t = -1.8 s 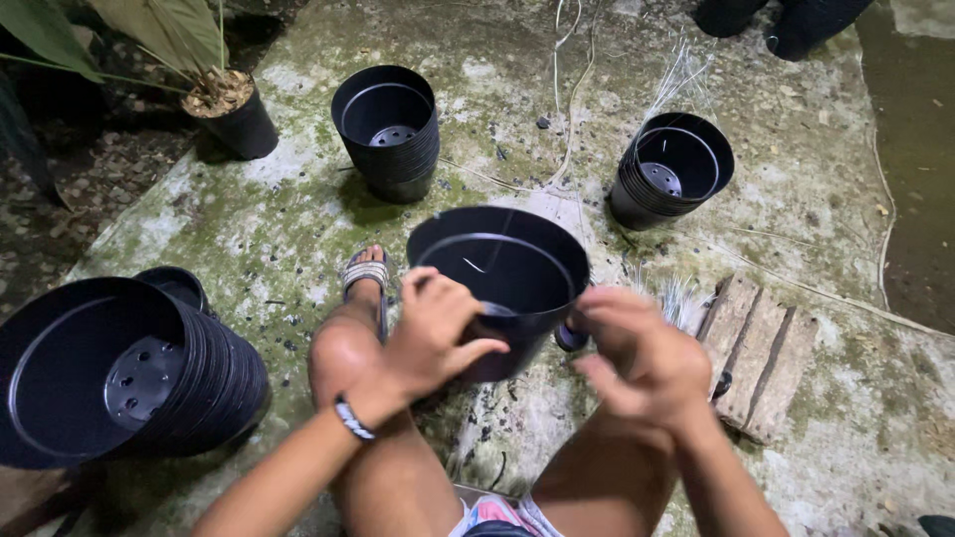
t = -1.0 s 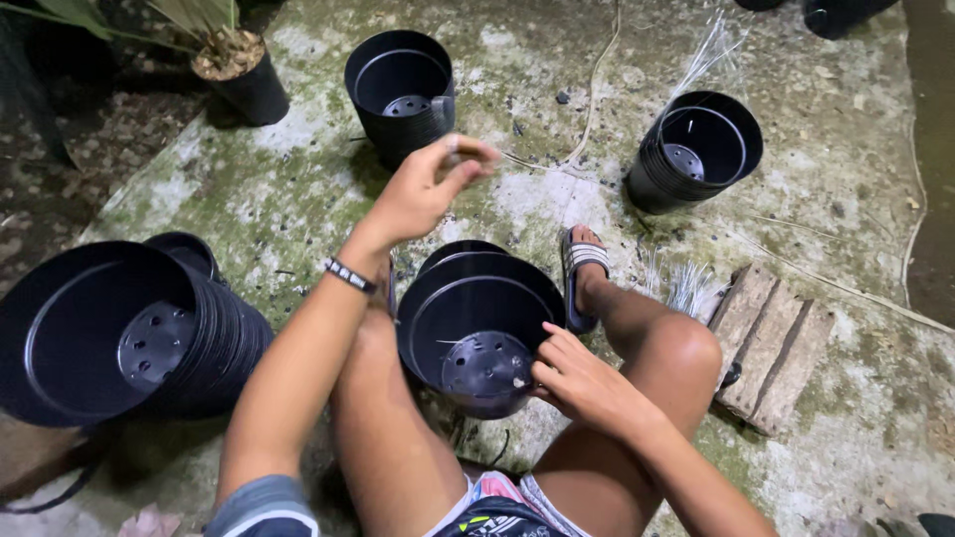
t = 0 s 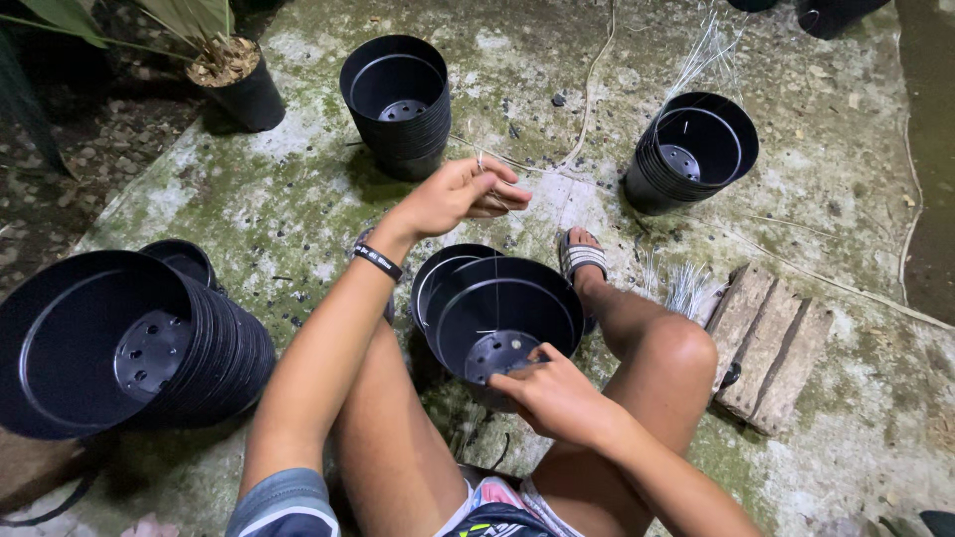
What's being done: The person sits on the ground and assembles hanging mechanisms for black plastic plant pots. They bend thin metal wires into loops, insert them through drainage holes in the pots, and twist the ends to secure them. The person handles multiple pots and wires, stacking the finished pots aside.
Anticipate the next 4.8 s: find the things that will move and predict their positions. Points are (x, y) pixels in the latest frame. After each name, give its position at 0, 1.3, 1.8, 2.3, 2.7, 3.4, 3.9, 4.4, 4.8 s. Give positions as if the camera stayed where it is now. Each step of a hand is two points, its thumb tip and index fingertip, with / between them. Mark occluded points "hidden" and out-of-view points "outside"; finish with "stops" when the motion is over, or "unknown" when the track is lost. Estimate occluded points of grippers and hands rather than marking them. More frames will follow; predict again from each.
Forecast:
black plastic pot with wire hanger: (504, 325) (696, 165) (699, 133) (689, 121) (687, 117) (688, 137) stops
metal wire hanger: hidden hidden hidden hidden hidden (634, 292) (640, 294) (646, 284) (636, 256)
left hand: (493, 175)/(509, 183) (546, 162)/(543, 121) (474, 297)/(483, 263) (444, 324)/(457, 307) (443, 320)/(460, 300) (473, 298)/(484, 258) (465, 293)/(475, 257) (492, 292)/(499, 260) (514, 268)/(519, 261)
right hand: (524, 405)/(499, 385) (688, 254)/(671, 243) (698, 183)/(688, 173) (664, 180)/(678, 170) (634, 152)/(652, 140) (612, 354)/(625, 342) (604, 365)/(613, 350) (637, 329)/(638, 319) (642, 266)/(641, 260)

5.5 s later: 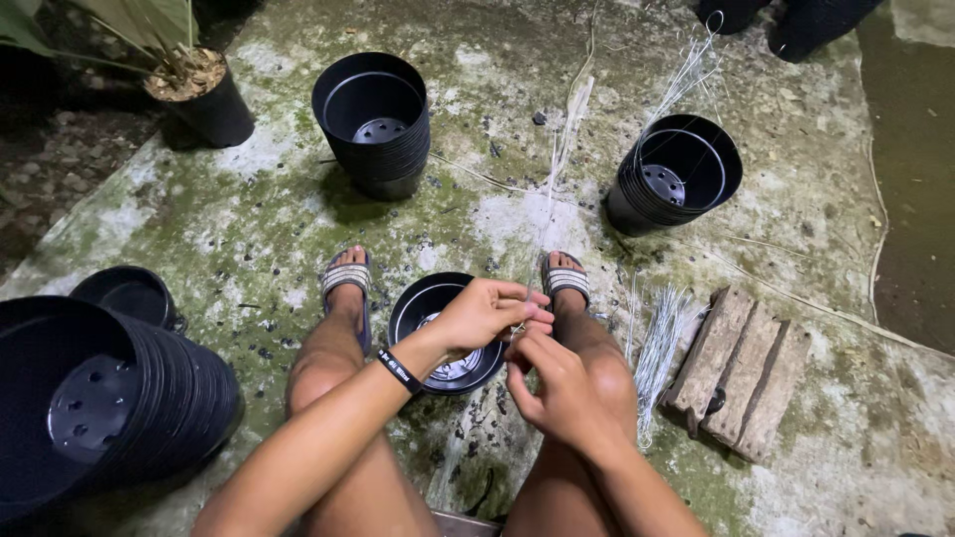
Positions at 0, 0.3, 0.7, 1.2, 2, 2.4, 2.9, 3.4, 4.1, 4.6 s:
metal wire hanger: (549, 209) (512, 217) (479, 238) (451, 267) (434, 263) (497, 201) (507, 221) (504, 226) (497, 218) (493, 216)
left hand: (532, 305)/(543, 303) (526, 296)/(527, 305) (481, 232)/(488, 236) (432, 193)/(439, 197) (405, 174)/(408, 177) (483, 217)/(481, 213) (497, 230)/(496, 224) (498, 232)/(495, 226) (490, 223)/(489, 218) (486, 222)/(485, 216)
right hand: (511, 369)/(512, 358) (512, 369)/(513, 352) (500, 397)/(503, 379) (482, 430)/(482, 416) (488, 441)/(478, 417) (528, 246)/(529, 201) (512, 236)/(514, 226) (507, 236)/(514, 232) (498, 224)/(511, 226) (492, 225)/(504, 233)

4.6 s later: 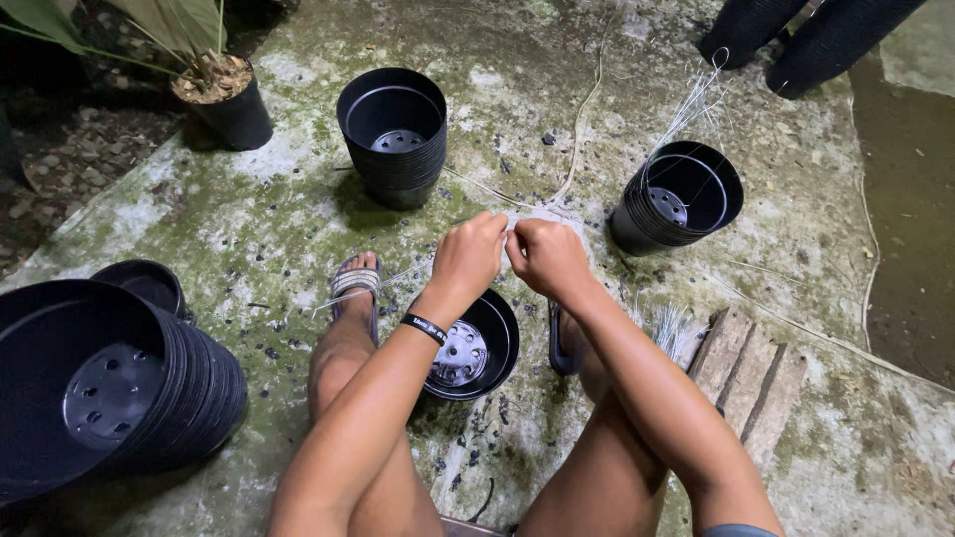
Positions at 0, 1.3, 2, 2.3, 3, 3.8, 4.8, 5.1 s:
metal wire hanger: (507, 228) (499, 223) (493, 201) (500, 228) (514, 231) (519, 234) (515, 245) (511, 245)
left hand: (503, 233)/(502, 227) (455, 232)/(444, 226) (476, 197)/(472, 172) (498, 229)/(500, 199) (514, 252)/(517, 225) (518, 259)/(524, 231) (510, 242)/(517, 235) (507, 241)/(514, 235)
right hand: (509, 236)/(520, 245) (603, 212)/(607, 221) (559, 267)/(568, 280) (539, 262)/(538, 244) (529, 265)/(523, 262) (534, 275)/(538, 283) (524, 274)/(531, 281) (525, 271)/(531, 278)

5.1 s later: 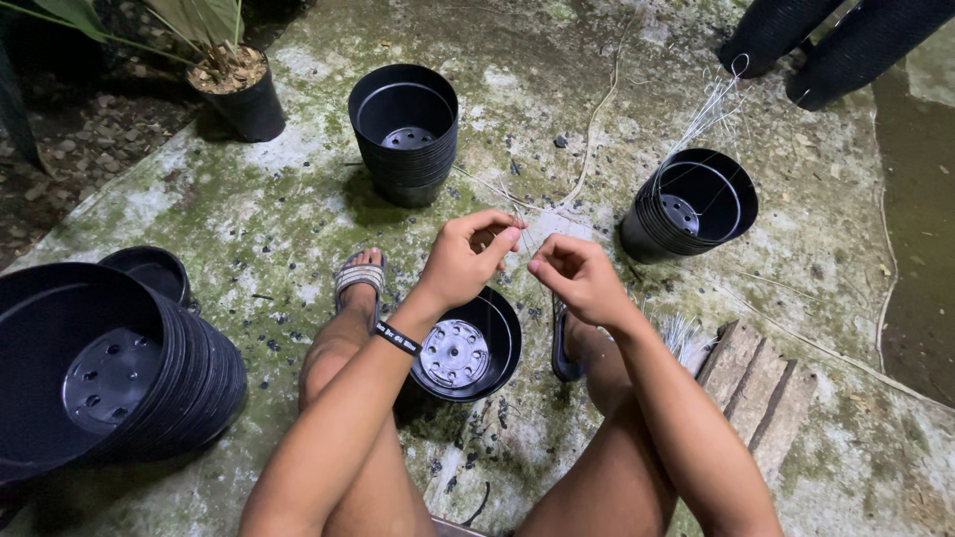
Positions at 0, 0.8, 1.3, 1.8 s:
metal wire hanger: (519, 239) (502, 236) (505, 237) (497, 231)
left hand: (515, 235)/(523, 229) (505, 218)/(508, 210) (497, 210)/(504, 208) (484, 199)/(492, 200)
right hand: (532, 265)/(538, 273) (530, 260)/(530, 260) (533, 258)/(531, 256) (542, 253)/(536, 250)

